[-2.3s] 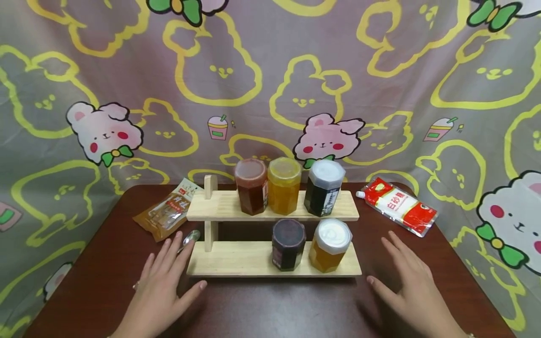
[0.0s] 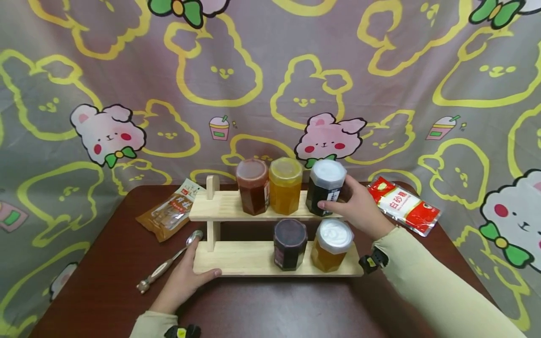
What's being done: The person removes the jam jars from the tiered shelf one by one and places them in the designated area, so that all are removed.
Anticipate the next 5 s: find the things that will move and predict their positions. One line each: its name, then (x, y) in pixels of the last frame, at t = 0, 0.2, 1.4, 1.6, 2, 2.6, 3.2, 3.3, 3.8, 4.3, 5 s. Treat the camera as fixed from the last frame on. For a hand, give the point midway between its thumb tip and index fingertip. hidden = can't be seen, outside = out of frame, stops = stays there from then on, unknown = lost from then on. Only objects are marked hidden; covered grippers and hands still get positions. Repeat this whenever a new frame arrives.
dark jam jar with white lid: (325, 187) (325, 188) (373, 198) (383, 199) (399, 203) (413, 219) (413, 226) (412, 225) (411, 227) (410, 228) (413, 232)
right hand: (323, 189) (324, 189) (372, 197) (381, 199) (396, 203) (413, 216) (412, 221) (411, 221) (410, 222) (421, 216) (414, 193)

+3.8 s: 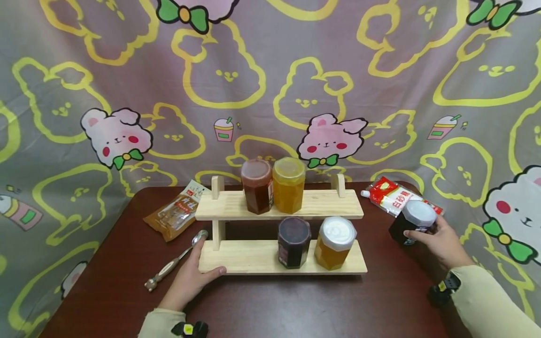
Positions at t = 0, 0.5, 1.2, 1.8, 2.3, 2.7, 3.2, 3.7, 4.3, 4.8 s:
yellow jam jar with yellowish lid: (288, 186) (288, 186) (288, 186) (288, 186) (288, 186) (288, 186) (289, 185) (291, 187) (312, 183) (331, 183)
right hand: (412, 221) (423, 214) (415, 191) (363, 180) (323, 175) (296, 184) (285, 188) (287, 188) (307, 182) (326, 182)

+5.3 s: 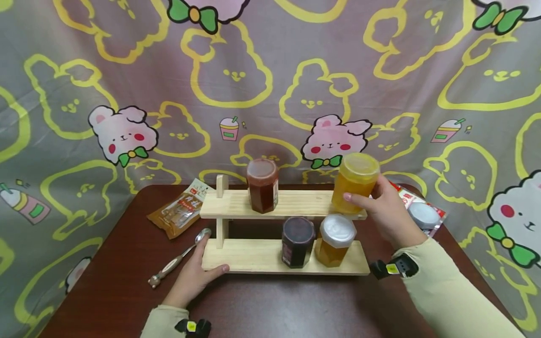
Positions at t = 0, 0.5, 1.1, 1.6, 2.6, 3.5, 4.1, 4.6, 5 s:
yellow jam jar with yellowish lid: (354, 185) (377, 191) (396, 202) (395, 216) (383, 230) (382, 224) (381, 224) (374, 227) (374, 227)
right hand: (348, 181) (370, 187) (389, 199) (391, 214) (381, 230) (379, 226) (398, 225) (399, 214) (371, 198)

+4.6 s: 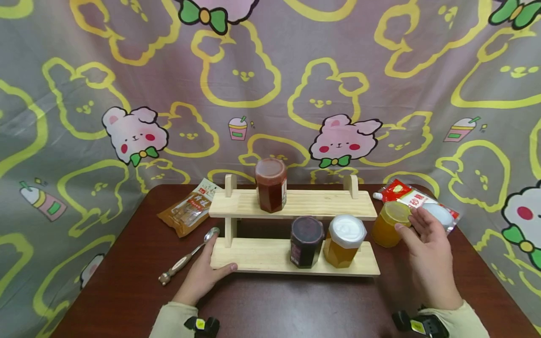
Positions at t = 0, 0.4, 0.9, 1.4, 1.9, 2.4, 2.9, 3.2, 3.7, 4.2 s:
red jam jar: (270, 186) (270, 186) (270, 186) (270, 186) (270, 186) (272, 184) (273, 185) (275, 183) (283, 184) (305, 184)
right hand: (410, 214) (382, 198) (340, 193) (306, 191) (285, 187) (269, 182) (268, 185) (268, 182) (276, 181) (298, 179)

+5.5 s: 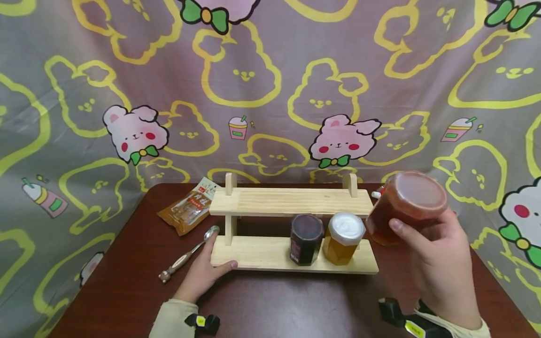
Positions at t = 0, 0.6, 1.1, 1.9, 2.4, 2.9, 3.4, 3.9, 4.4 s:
red jam jar: (406, 208) (429, 217) (433, 231) (438, 254) (449, 257) (456, 246) (457, 240) stops
right hand: (401, 202) (429, 211) (432, 225) (439, 248) (448, 249) (454, 242) stops

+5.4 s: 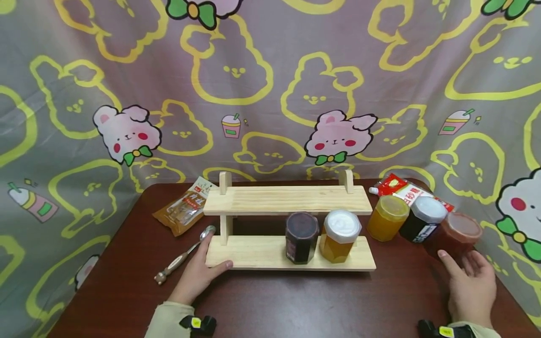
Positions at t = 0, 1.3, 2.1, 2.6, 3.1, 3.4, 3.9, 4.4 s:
orange jam jar with white lid: (340, 237) (340, 237) (341, 237) (347, 242) (360, 248) (372, 249) (395, 249) (408, 249)
right hand: (460, 249) (359, 246) (337, 239) (342, 244) (355, 249) (367, 251) (389, 248) (402, 250)

